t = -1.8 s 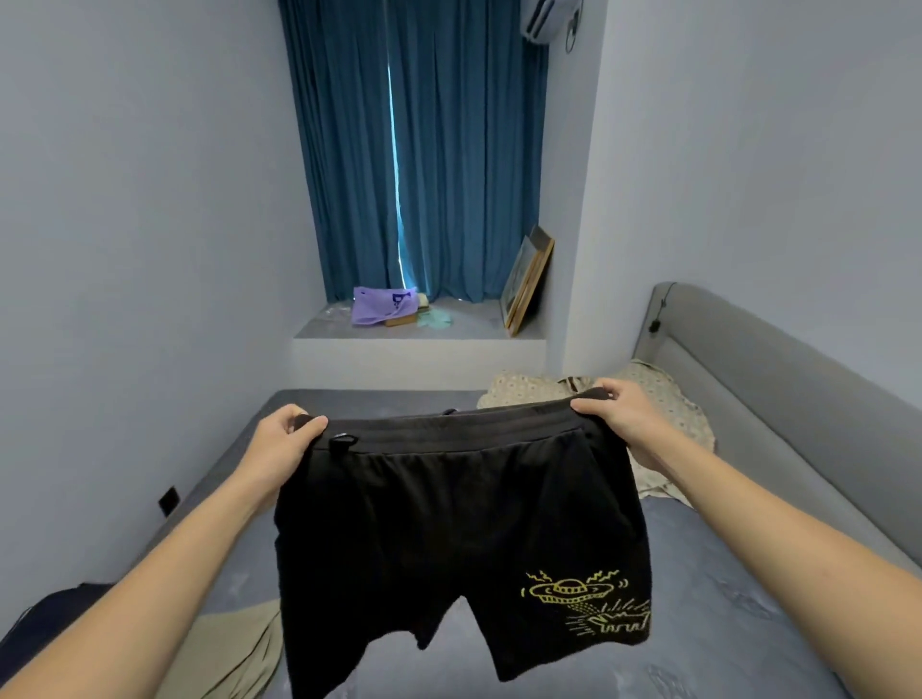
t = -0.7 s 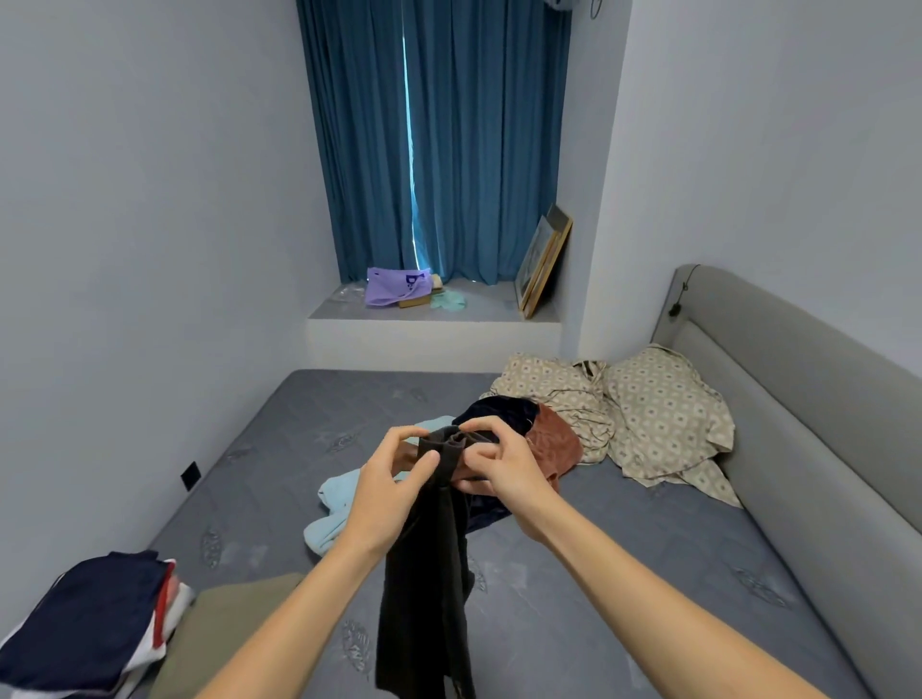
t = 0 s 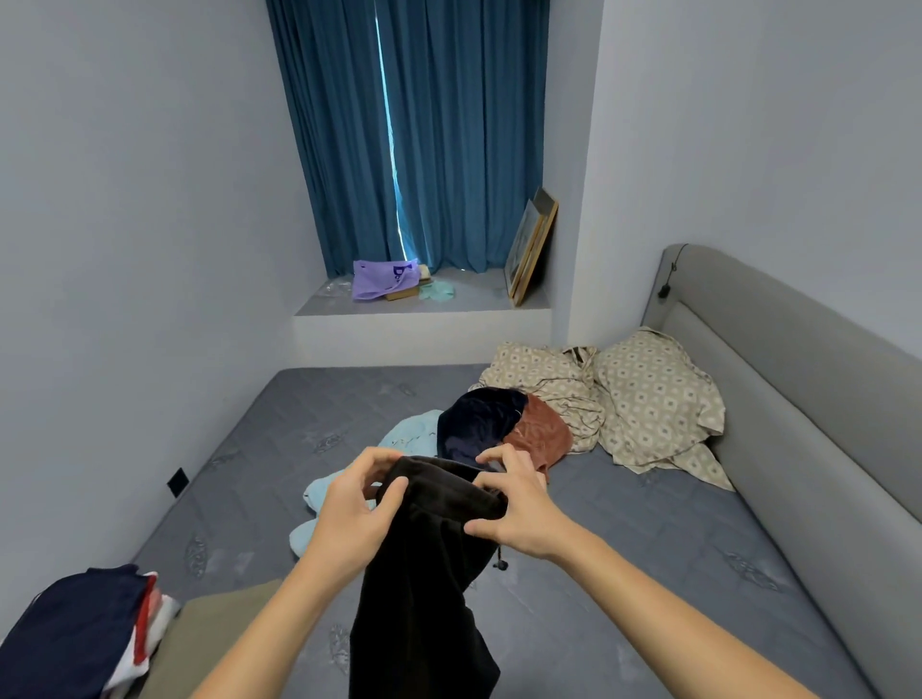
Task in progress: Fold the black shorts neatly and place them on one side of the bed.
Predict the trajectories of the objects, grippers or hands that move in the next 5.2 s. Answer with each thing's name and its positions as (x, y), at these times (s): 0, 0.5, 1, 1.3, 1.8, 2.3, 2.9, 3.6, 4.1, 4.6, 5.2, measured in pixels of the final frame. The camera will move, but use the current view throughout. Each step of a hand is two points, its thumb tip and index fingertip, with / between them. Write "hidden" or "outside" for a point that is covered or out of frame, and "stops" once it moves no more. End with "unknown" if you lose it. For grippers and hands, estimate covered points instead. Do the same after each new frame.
black shorts with yellow print: (422, 584) (468, 537) (506, 550) (513, 564) (516, 584) (520, 621) (515, 596) (521, 620) (517, 586) (515, 562) (493, 597)
left hand: (402, 480)/(408, 464) (398, 452)/(409, 434) (432, 459)/(441, 451) (436, 451)/(441, 444) (473, 485)/(466, 488) (487, 555)/(479, 560) (489, 682)/(488, 679) outside/(489, 695) (471, 577)/(480, 581) (475, 534)/(462, 539) (459, 576)/(453, 574)
right hand: (463, 527)/(471, 505) (524, 464)/(536, 423) (556, 452)/(553, 439) (545, 445)/(543, 436) (534, 489)/(554, 485) (530, 559)/(541, 561) (552, 673)/(558, 664) (584, 693)/(582, 673) (573, 593)/(563, 589) (551, 547)/(563, 551) (508, 572)/(512, 569)

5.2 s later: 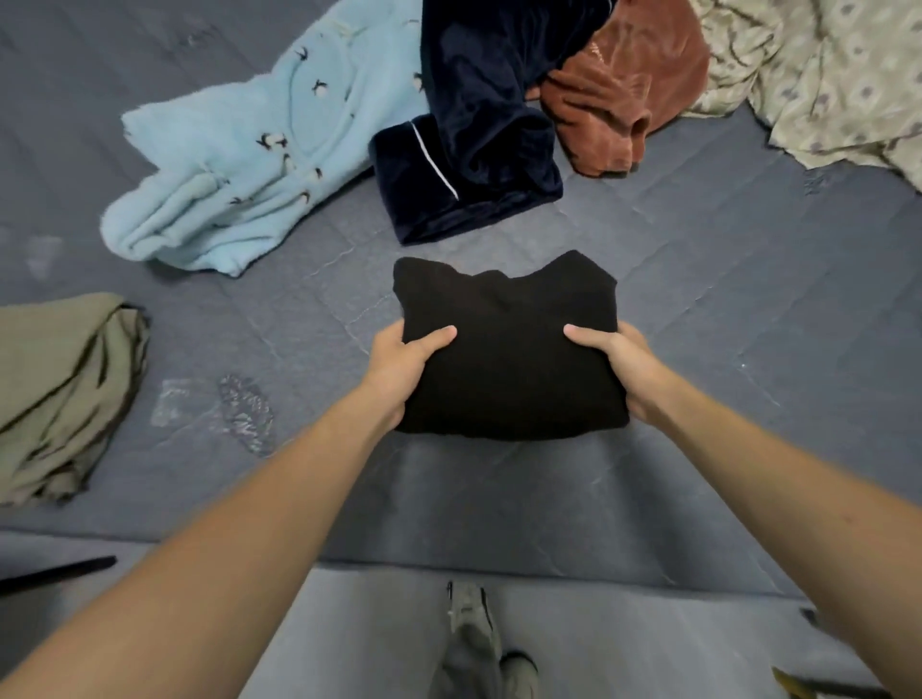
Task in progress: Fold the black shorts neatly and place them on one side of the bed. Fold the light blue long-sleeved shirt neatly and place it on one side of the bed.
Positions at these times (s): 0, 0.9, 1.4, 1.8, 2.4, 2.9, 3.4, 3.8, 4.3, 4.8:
black shorts with yellow print: (510, 353) outside outside outside stops
light blue long-sleeved shirt: (267, 159) (267, 159) (267, 159) (267, 159) (267, 159) (284, 144) (315, 248) (326, 328) (317, 338) (314, 363)
left hand: (456, 328)/(444, 320) outside outside (34, 386)/outside (226, 200)/(174, 154) (202, 241)/(181, 235) (278, 384)/(261, 364) (308, 499)/(268, 466) (199, 440)/(189, 435) (74, 414)/(46, 395)
right hand: (562, 330)/(564, 321) outside outside (112, 321)/(88, 277) (277, 196)/(257, 144) (288, 201)/(289, 192) (361, 328)/(346, 306) (376, 459)/(376, 426) (298, 367)/(300, 318) (264, 334)/(289, 297)

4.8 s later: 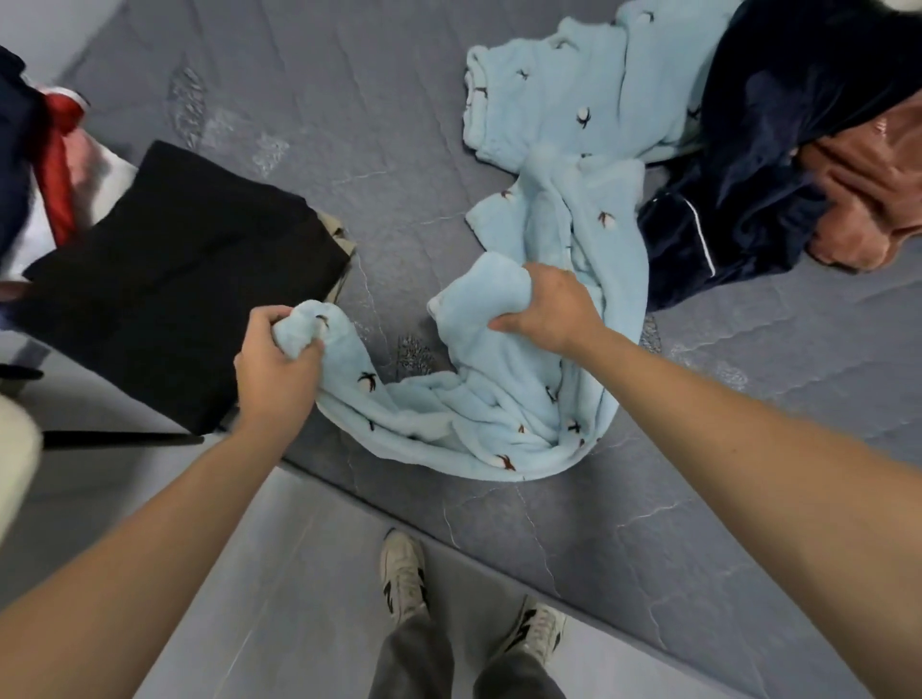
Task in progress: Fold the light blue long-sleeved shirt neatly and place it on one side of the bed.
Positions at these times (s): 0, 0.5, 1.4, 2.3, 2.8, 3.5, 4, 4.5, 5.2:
light blue long-sleeved shirt: (504, 360) (521, 257) hidden hidden hidden hidden hidden outside hidden
left hand: (313, 344)/(298, 320) (229, 55)/outside unknown
right hand: (488, 325)/(516, 294) (713, 76)/(760, 29) unknown

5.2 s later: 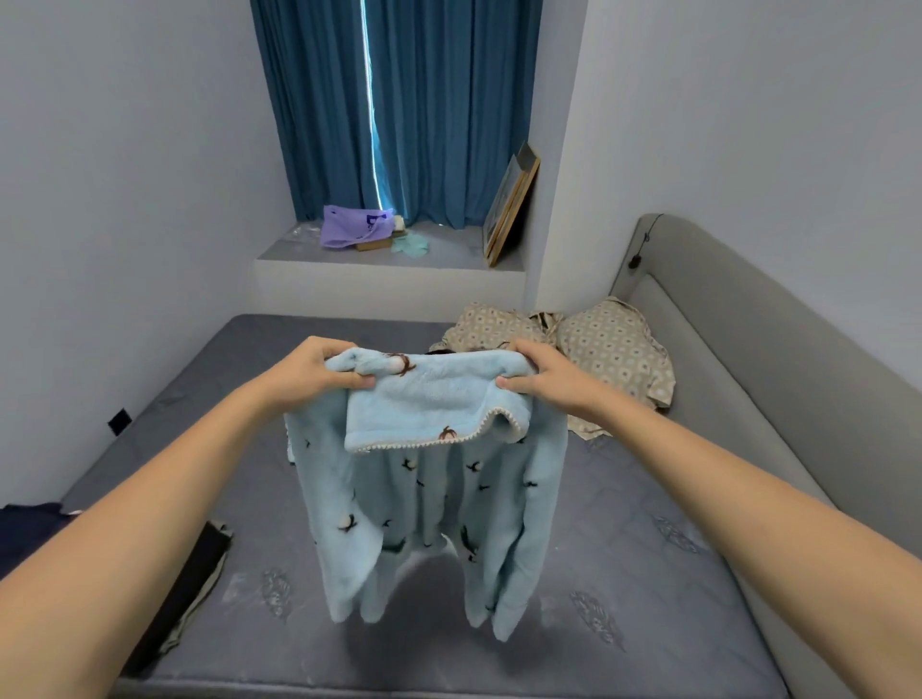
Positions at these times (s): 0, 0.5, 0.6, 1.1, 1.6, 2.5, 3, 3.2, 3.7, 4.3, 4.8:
light blue long-sleeved shirt: (432, 483) (459, 486) (458, 482) (454, 522) (463, 526) (484, 523) (497, 516) (500, 512) (509, 508) (521, 508) (529, 508)
left hand: (374, 384)/(376, 373) (415, 403)/(406, 401) (421, 415)/(404, 414) (440, 448)/(437, 434) (489, 453)/(483, 449) (520, 460)/(518, 458) (558, 483)/(552, 481) (565, 482)/(560, 478) (579, 479)/(577, 480) (593, 479)/(588, 480) (594, 476)/(590, 475)
right hand: (500, 384)/(509, 376) (493, 399)/(505, 397) (487, 410)/(499, 409) (477, 457)/(486, 452) (500, 475)/(503, 472) (549, 486)/(549, 487) (574, 488)/(577, 493) (583, 479)/(591, 489) (599, 484)/(602, 494) (630, 502)/(631, 504) (646, 501)/(658, 501)

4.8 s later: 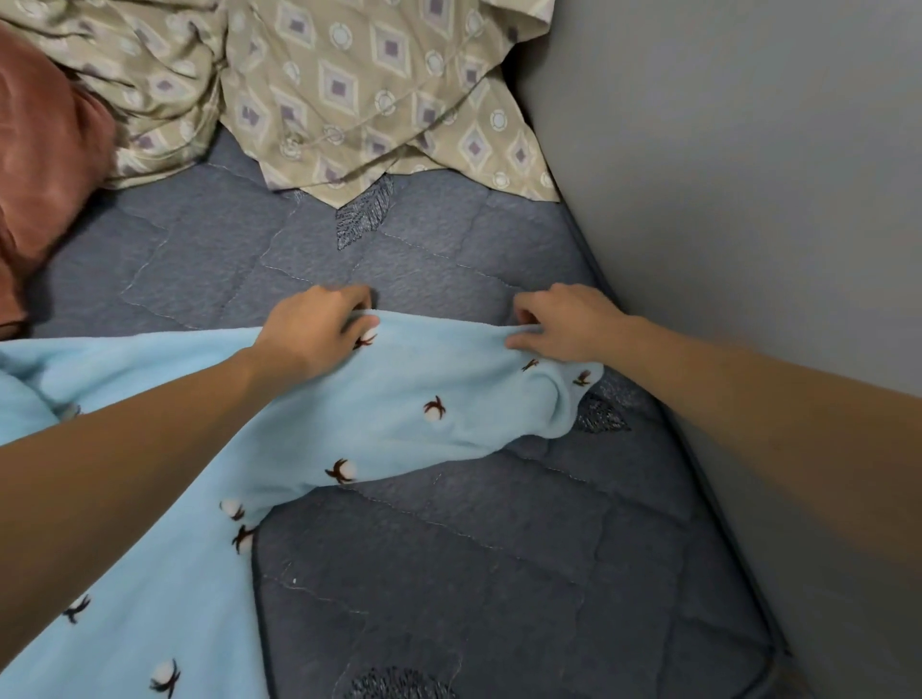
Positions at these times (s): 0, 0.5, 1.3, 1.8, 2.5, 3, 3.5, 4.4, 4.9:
light blue long-sleeved shirt: (158, 540) outside outside outside outside outside outside outside outside
left hand: (370, 317)/(363, 317) (177, 356)/(175, 316) outside outside outside outside outside outside outside
right hand: (506, 341)/(534, 329) (286, 366)/(293, 319) outside outside outside outside outside outside (131, 454)/(174, 451)

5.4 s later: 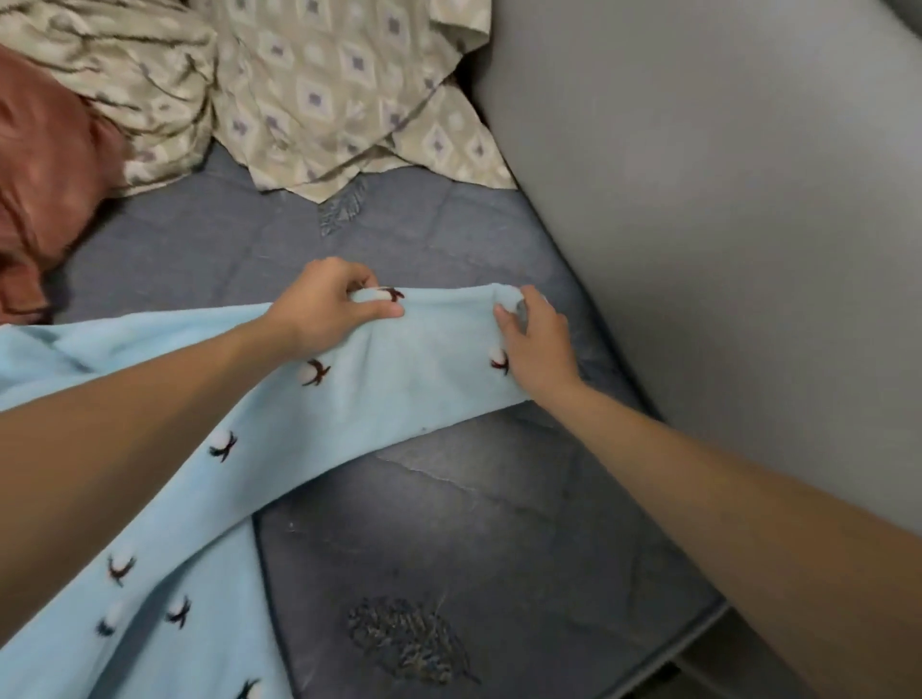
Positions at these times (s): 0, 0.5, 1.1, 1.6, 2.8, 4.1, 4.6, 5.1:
light blue long-sleeved shirt: (202, 483) (229, 476) (187, 482) (145, 515) (78, 606) outside (106, 690) outside
left hand: (402, 311)/(368, 317) (390, 323)/(353, 320) (321, 332)/(289, 341) (152, 379)/(154, 367) outside outside outside outside/(148, 687)
right hand: (501, 304)/(508, 317) (511, 299)/(532, 306) (496, 322)/(482, 292) (261, 348)/(283, 345) outside/(66, 692) outside outside (297, 669)/(312, 608)

